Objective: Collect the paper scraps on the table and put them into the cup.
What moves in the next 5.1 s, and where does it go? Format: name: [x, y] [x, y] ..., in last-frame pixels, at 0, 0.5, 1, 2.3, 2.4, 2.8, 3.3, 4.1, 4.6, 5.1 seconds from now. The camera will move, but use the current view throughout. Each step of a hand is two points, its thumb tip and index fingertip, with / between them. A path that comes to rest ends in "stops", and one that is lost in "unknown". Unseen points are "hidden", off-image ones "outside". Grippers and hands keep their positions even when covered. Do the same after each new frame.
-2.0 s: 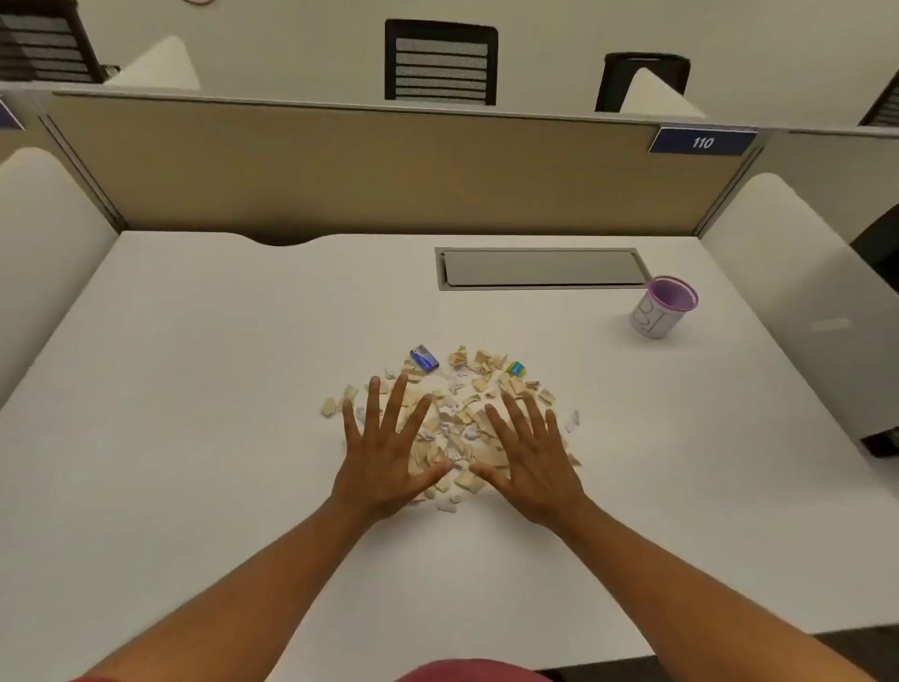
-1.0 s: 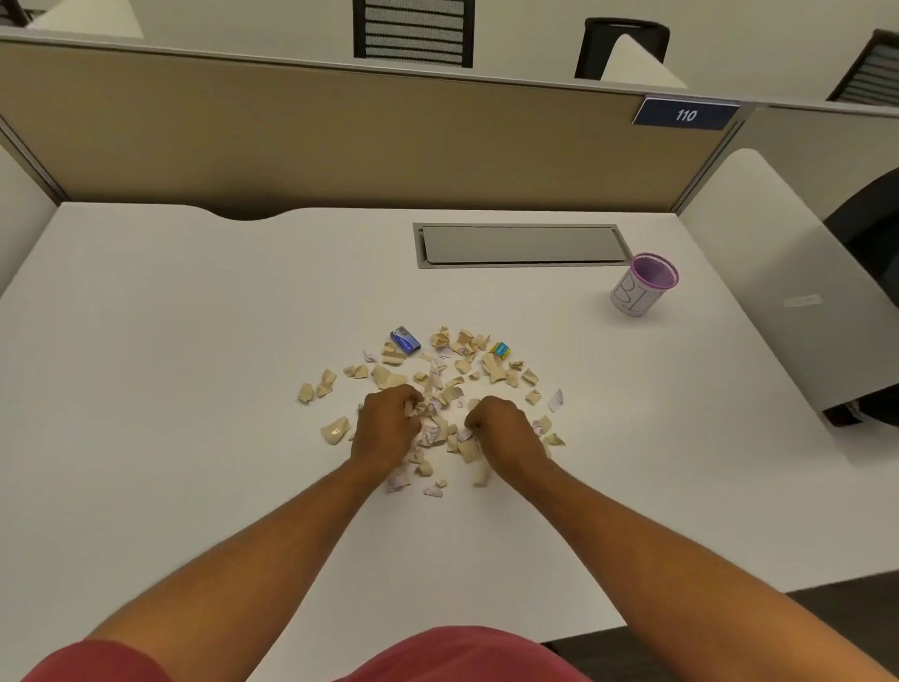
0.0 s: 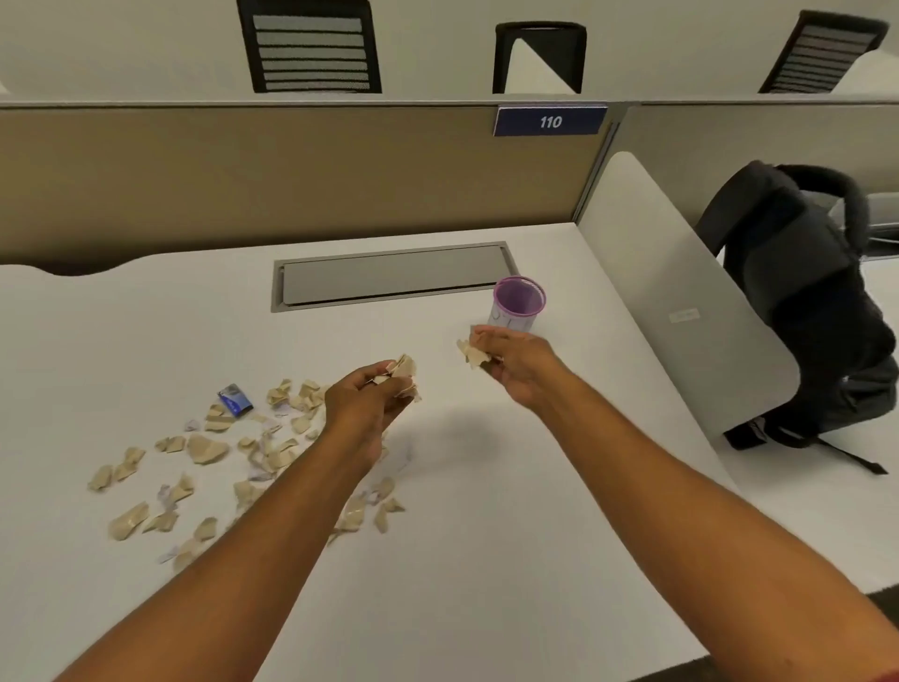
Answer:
bunch of paper scraps: [473, 353] [520, 304] [512, 303] hidden hidden [516, 309] [516, 309] hidden hidden hidden
bunch of paper scraps: [403, 370] [436, 355] [449, 357] [526, 306] [525, 307] [515, 308] [515, 308] hidden hidden hidden
bunch of paper scraps: hidden hidden hidden hidden hidden hidden hidden [193, 545] [272, 522] [259, 504]
left hand: [410, 383]/[398, 368] [443, 363]/[432, 351] [457, 364]/[445, 351] [528, 305]/[529, 292] [527, 299]/[531, 284] [514, 292]/[523, 290] [296, 500]/[251, 465] [193, 502]/[169, 476] [269, 545]/[280, 483] [242, 500]/[256, 484]
right hand: [473, 343]/[471, 333] [517, 282]/[514, 276] [510, 297]/[505, 294] [529, 396]/[530, 376] [529, 396]/[530, 376] [529, 396]/[530, 375] [424, 497]/[438, 436] [325, 452]/[337, 431] [289, 554]/[294, 474] [315, 505]/[308, 506]

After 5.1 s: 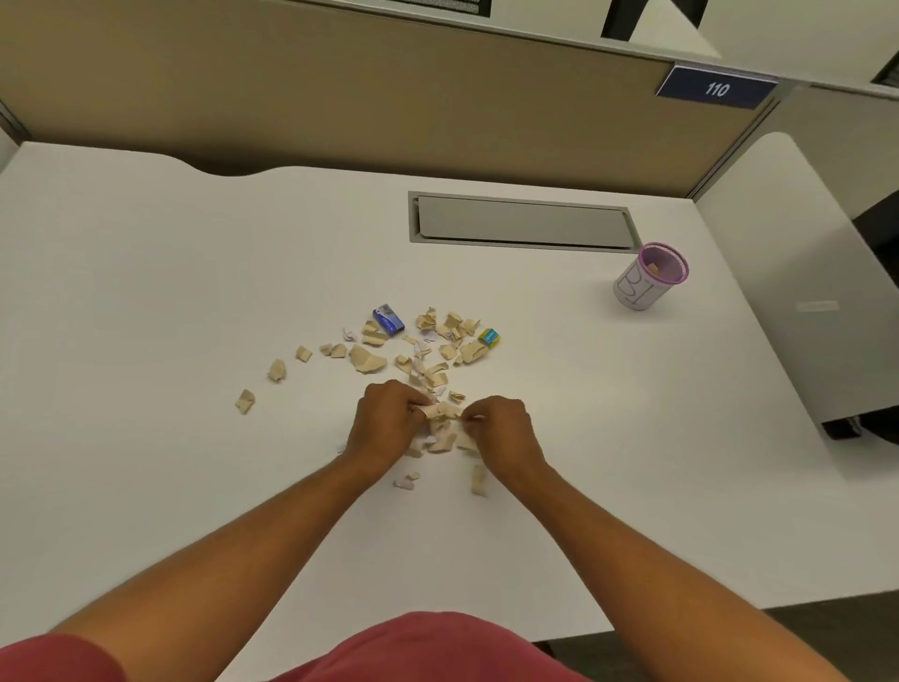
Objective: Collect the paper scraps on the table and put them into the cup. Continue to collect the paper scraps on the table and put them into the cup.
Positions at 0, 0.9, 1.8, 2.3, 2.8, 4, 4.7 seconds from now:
bunch of paper scraps: [461, 422] [661, 302] [692, 264] hidden hidden hidden hidden
bunch of paper scraps: [431, 415] [597, 307] [660, 255] [666, 272] [673, 276] [658, 268] [658, 268]
left hand: [420, 408]/[427, 397] [609, 319]/[600, 312] [672, 262]/[662, 256] [674, 272]/[667, 256] [674, 274]/[677, 264] [401, 405]/[375, 379] [384, 381]/[357, 350]
right hand: [474, 424]/[464, 424] [661, 297]/[659, 290] [682, 246]/[671, 241] [685, 354]/[670, 342] [676, 368]/[663, 359] [462, 410]/[455, 379] [410, 363]/[416, 336]

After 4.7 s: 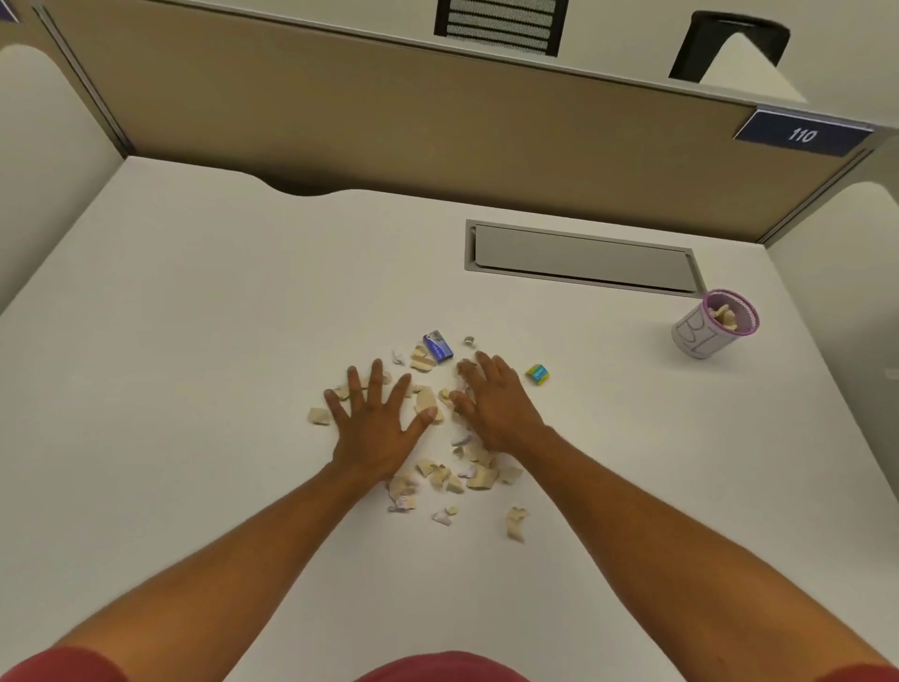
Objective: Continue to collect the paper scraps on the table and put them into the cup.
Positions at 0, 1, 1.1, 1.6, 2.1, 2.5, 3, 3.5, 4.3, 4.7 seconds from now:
bunch of paper scraps: hidden [473, 453] [473, 456] [567, 428] [728, 377] [739, 305] [722, 312] [737, 314] hidden hidden
bunch of paper scraps: hidden [453, 452] [452, 452] [513, 409] [666, 372] [725, 343] [712, 341] [731, 329] [738, 315] [725, 312]
left hand: [429, 409]/[404, 373] [436, 444]/[442, 450] [434, 440]/[444, 445] [517, 409]/[517, 398] [673, 372]/[669, 364] [737, 338]/[721, 330] [721, 337]/[712, 330] [742, 325]/[731, 318] [738, 319]/[726, 306] [739, 309]/[738, 297]
right hand: [456, 393]/[464, 365] [483, 466]/[471, 444] [499, 467]/[487, 458] [547, 426]/[548, 412] [705, 371]/[707, 357] [729, 309]/[729, 296] [721, 316]/[715, 300] [748, 308]/[745, 291] [742, 398]/[741, 387] [741, 398]/[740, 386]

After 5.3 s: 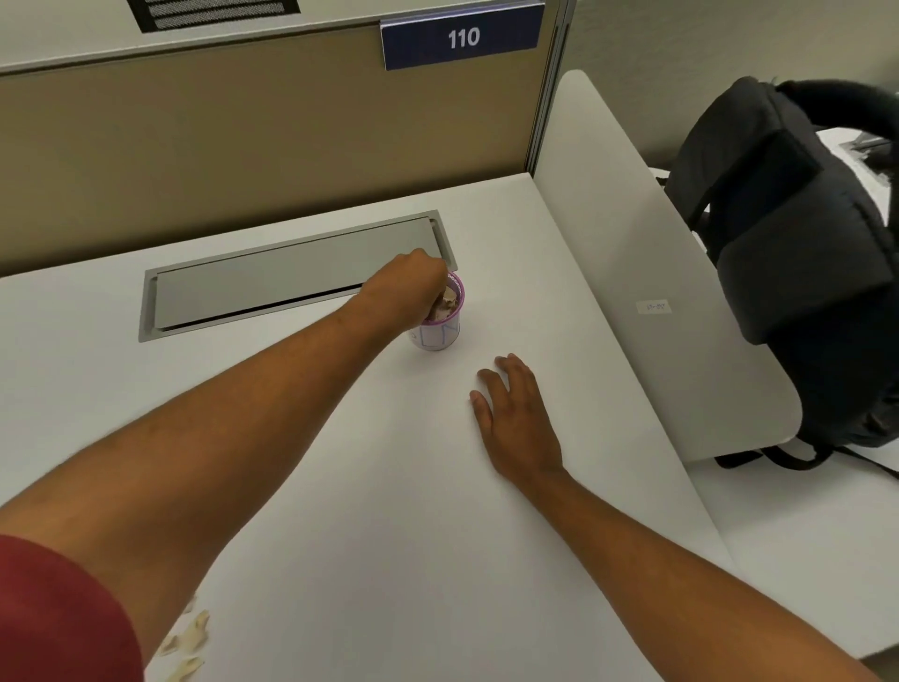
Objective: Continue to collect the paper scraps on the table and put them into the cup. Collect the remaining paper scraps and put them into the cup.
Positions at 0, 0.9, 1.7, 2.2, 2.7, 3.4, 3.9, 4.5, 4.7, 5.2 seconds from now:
bunch of paper scraps: hidden hidden [164, 613] [165, 619] [166, 625] [115, 635] [124, 631] [248, 565] [310, 520] [432, 318]
bunch of paper scraps: hidden outside outside outside outside [65, 662] [69, 681] [176, 572] [233, 524] [335, 377]
left hand: [432, 314]/[431, 288] [214, 568]/[203, 523] [35, 550]/[34, 494] [25, 648]/[59, 585] outside outside/[78, 623] [45, 673]/[61, 655] [167, 574]/[164, 557] [218, 526]/[224, 503] [329, 378]/[326, 362]
right hand: [483, 394]/[489, 376] [261, 547]/[267, 486] [101, 503]/[110, 449] [57, 636]/[61, 594] outside/[175, 607] outside/[77, 620] [107, 659]/[88, 662] [213, 576]/[209, 567] [285, 527]/[281, 520] [416, 317]/[420, 305]

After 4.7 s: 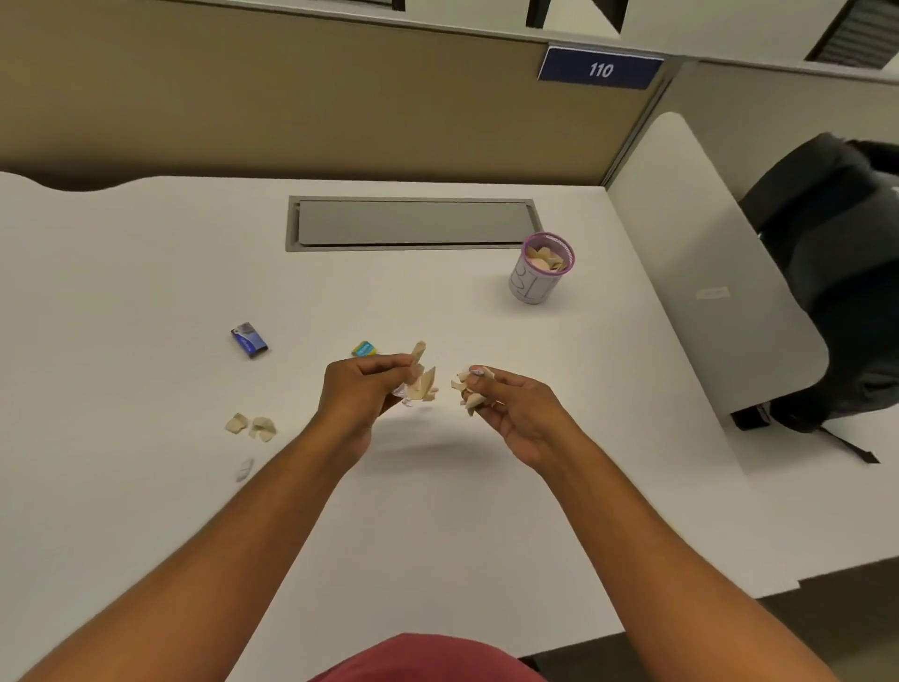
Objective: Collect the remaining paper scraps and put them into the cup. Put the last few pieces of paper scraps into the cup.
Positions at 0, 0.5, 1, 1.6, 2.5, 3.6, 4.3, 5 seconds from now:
bunch of paper scraps: [469, 391] [561, 266] [524, 268] hidden hidden hidden hidden hidden
bunch of paper scraps: [419, 380] [499, 289] [512, 278] [508, 283] [555, 262] [557, 258] [549, 254] [549, 254]
left hand: [412, 377]/[412, 364] [496, 288]/[493, 277] [511, 276]/[510, 264] [505, 283]/[504, 272] [552, 252]/[553, 246] [548, 264]/[545, 256] [550, 253]/[553, 246] [308, 468]/[266, 439]
right hand: [466, 384]/[464, 378] [564, 257]/[563, 251] [531, 273]/[528, 252] [531, 267]/[533, 251] [551, 375]/[549, 365] [554, 373]/[551, 365] [551, 374]/[548, 366] [447, 399]/[434, 379]

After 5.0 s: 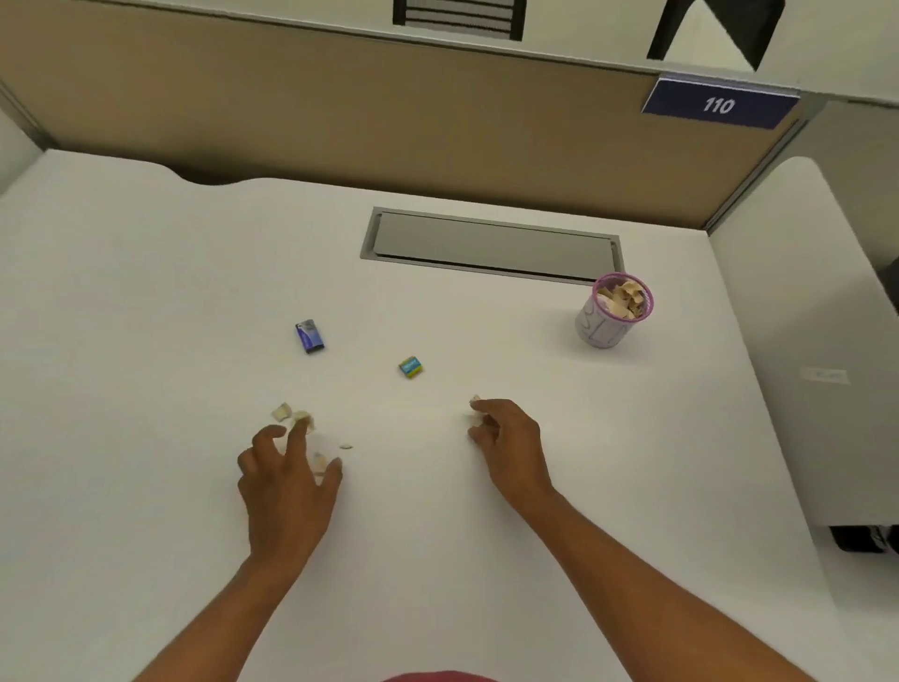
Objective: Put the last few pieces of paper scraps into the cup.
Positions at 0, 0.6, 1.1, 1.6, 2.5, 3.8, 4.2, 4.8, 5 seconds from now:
small bunch of paper scraps: [302, 429] [314, 458] [275, 488] [304, 485] [285, 473] [501, 443] [644, 335] [617, 296] [624, 297]
left hand: [334, 470]/[303, 433] [283, 450]/[316, 436] [194, 466]/[226, 445] [239, 495]/[243, 444] [241, 498]/[240, 440] [299, 452]/[302, 457] [490, 382]/[486, 370] [579, 328]/[575, 320] [581, 318]/[575, 311]
right hand: [482, 432]/[474, 408] [321, 491]/[344, 433] [250, 522]/[284, 435] [301, 522]/[329, 450] [292, 488]/[289, 491] [502, 458]/[499, 450] [640, 345]/[644, 334] [614, 306]/[613, 285] [625, 299]/[620, 281]

